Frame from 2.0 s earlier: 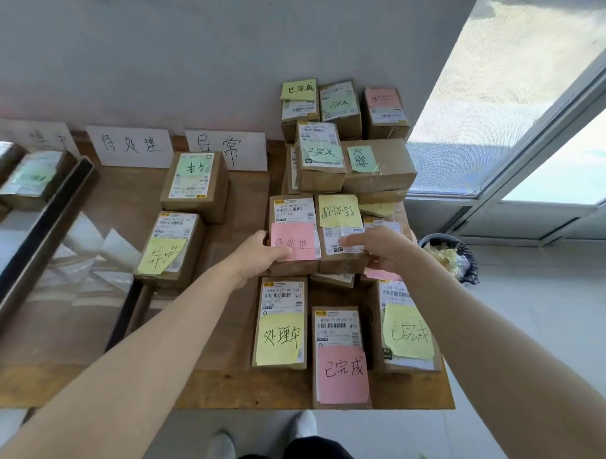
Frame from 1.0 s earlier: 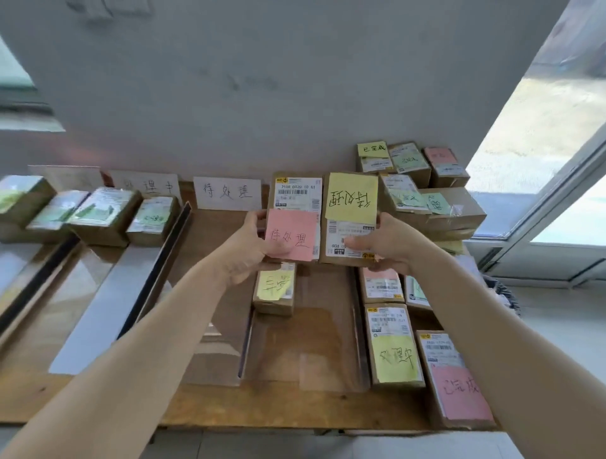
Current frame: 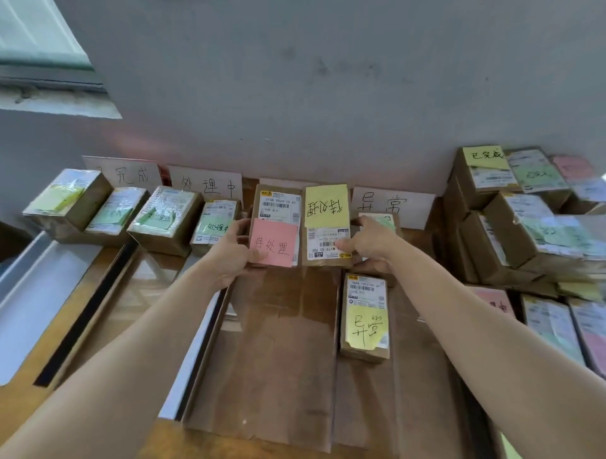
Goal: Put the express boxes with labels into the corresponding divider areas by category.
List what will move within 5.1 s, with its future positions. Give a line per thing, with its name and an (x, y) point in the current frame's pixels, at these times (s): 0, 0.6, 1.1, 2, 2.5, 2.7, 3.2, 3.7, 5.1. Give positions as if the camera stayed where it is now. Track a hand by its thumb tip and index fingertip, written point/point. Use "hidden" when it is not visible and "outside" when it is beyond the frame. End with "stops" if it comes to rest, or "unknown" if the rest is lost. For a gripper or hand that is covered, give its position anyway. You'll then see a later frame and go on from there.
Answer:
small box with yellow 待处理 note: (327, 225) (310, 241) stops
small box with pink 已完成 note: outside outside outside outside outside outside outside outside (420, 307)
box with yellow 已完成 note: outside outside outside outside outside outside outside outside (523, 273)
left hand: (266, 255)/(254, 224) (255, 244)/(251, 228) (253, 223)/(254, 209) unknown
right hand: (335, 246)/(347, 225) (318, 246)/(327, 237) (328, 223)/(334, 212) unknown

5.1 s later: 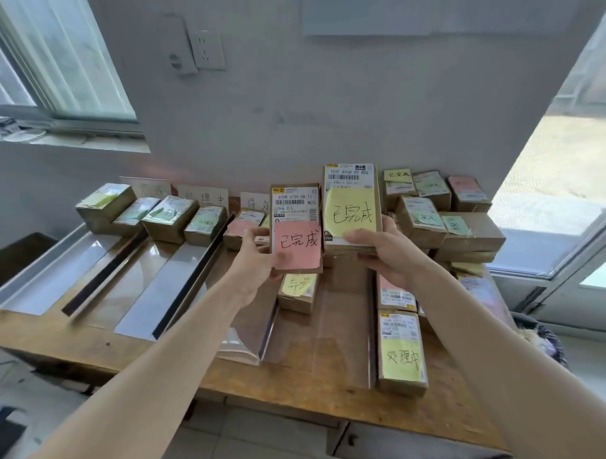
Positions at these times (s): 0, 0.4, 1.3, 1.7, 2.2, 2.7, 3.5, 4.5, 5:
small box with pink 已完成 note: (296, 228) (259, 214) (93, 201) (66, 204) (49, 226) (64, 237) (71, 238) (60, 242) (60, 242)
box with yellow 已完成 note: (350, 207) (307, 195) (141, 184) (112, 190) (86, 218) (84, 233) (88, 233) stops
left hand: (292, 255)/(275, 232) (254, 238)/(237, 219) (84, 225)/(75, 208) (58, 223)/(50, 210) (37, 239)/(37, 231) (54, 243)/(55, 243) (53, 248)/(61, 244) outside/(2, 91) (116, 102)/(129, 86)
right hand: (343, 237)/(360, 217) (299, 220)/(315, 202) (122, 203)/(154, 193) (96, 205)/(125, 197) (66, 227)/(110, 225) (68, 234)/(103, 243) (86, 244)/(105, 242) (13, 120)/(28, 109) (150, 125)/(157, 99)

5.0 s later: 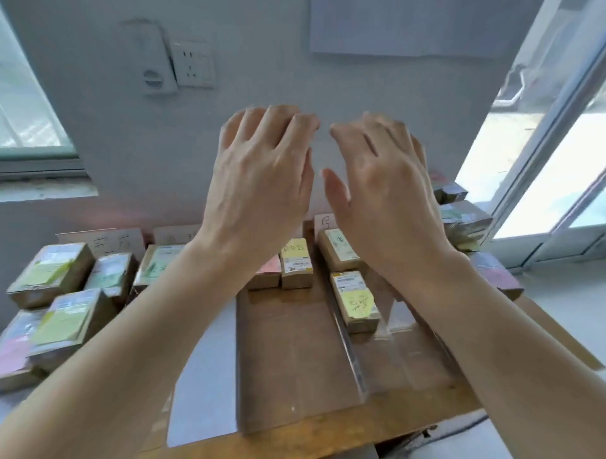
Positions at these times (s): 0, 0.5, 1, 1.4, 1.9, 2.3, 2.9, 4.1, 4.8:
box with green 已完成 note: hidden (433, 216) (433, 216) (433, 216) (433, 216) (431, 214) (427, 217) (445, 231) (448, 235)
large plain box with green 处理中 note: hidden hidden (462, 217) (462, 217) (462, 217) (463, 216) (450, 222) (472, 245) (476, 246)
left hand: (298, 146)/(305, 123) (488, 148)/(489, 129) (524, 193)/(518, 180) (492, 203)/(482, 196) (469, 214)/(445, 205) (462, 212)/(417, 217) (447, 217)/(438, 220) (467, 234)/(459, 241) (469, 241)/(462, 246)
right hand: (336, 168)/(341, 136) (530, 158)/(546, 129) (562, 190)/(560, 170) (552, 196)/(546, 184) (511, 208)/(505, 195) (487, 218)/(476, 198) (479, 229)/(457, 198) (506, 235)/(472, 214) (491, 243)/(490, 251)

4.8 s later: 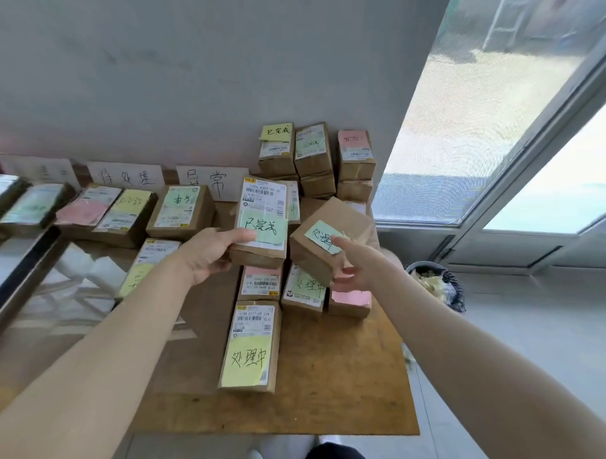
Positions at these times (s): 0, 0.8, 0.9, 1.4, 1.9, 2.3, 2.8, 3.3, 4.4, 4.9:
box with green 已完成 note: (261, 221) (266, 235) (267, 235) (268, 231) (216, 198) (130, 195) (36, 208) outside outside outside
large plain box with green 处理中 note: (330, 240) (322, 240) (319, 241) (322, 231) (278, 190) (205, 174) (115, 173) (29, 184) outside outside
left hand: (257, 235)/(256, 239) (253, 242)/(261, 245) (252, 244)/(261, 246) (252, 242)/(263, 245) (201, 216)/(212, 214) (117, 216)/(130, 208) (30, 231)/(40, 220) outside outside outside
right hand: (327, 242)/(340, 251) (329, 269)/(332, 252) (330, 270)/(332, 255) (331, 253)/(337, 246) (294, 217)/(298, 199) (226, 204)/(232, 183) (139, 202)/(155, 177) (57, 214)/(82, 192) outside outside

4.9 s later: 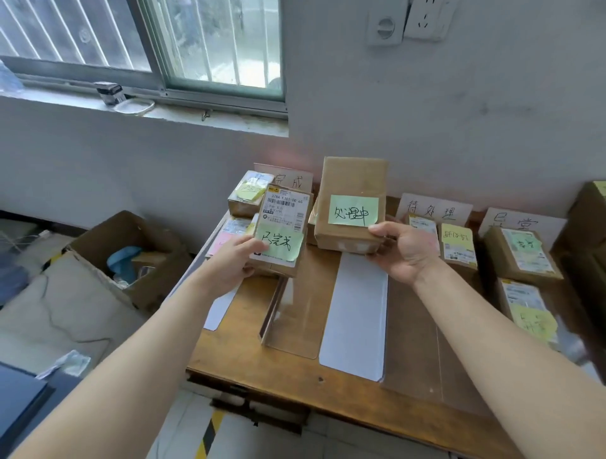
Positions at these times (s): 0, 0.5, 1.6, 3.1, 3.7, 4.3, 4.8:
box with green 已完成 note: (280, 229) (202, 277) (207, 300) stops
large plain box with green 处理中 note: (351, 203) (291, 210) (300, 231) (313, 254) (319, 258) stops
left hand: (268, 246)/(276, 240) (189, 287)/(188, 287) (211, 248)/(211, 239) (268, 218)/(275, 209) (494, 182)/(508, 171) outside outside
right hand: (367, 233)/(360, 216) (305, 233)/(298, 223) (305, 259)/(305, 244) (328, 270)/(326, 268) (543, 202)/(555, 179) outside outside

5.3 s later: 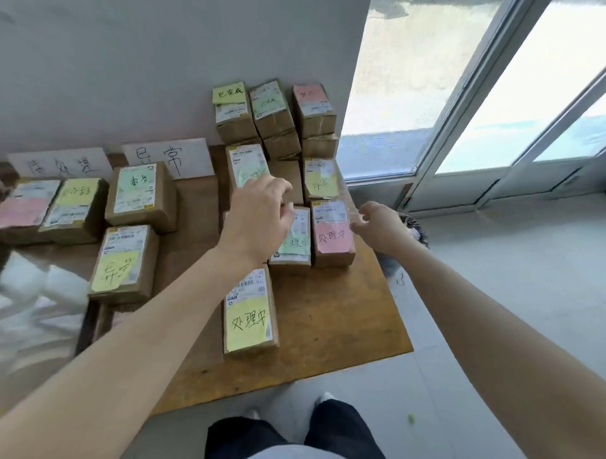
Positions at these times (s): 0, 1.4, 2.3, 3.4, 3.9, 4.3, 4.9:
small box with green 处理中 note: (292, 239) (316, 242) (133, 175) outside outside outside outside
small box with pink 处理中 note: (332, 232) (354, 234) (207, 162) outside outside outside outside
left hand: (289, 200)/(289, 190) (326, 267)/(296, 248) (147, 231)/(108, 177) outside outside outside outside
right hand: (352, 223)/(360, 208) (365, 259)/(354, 246) (219, 204)/(207, 170) outside outside outside outside

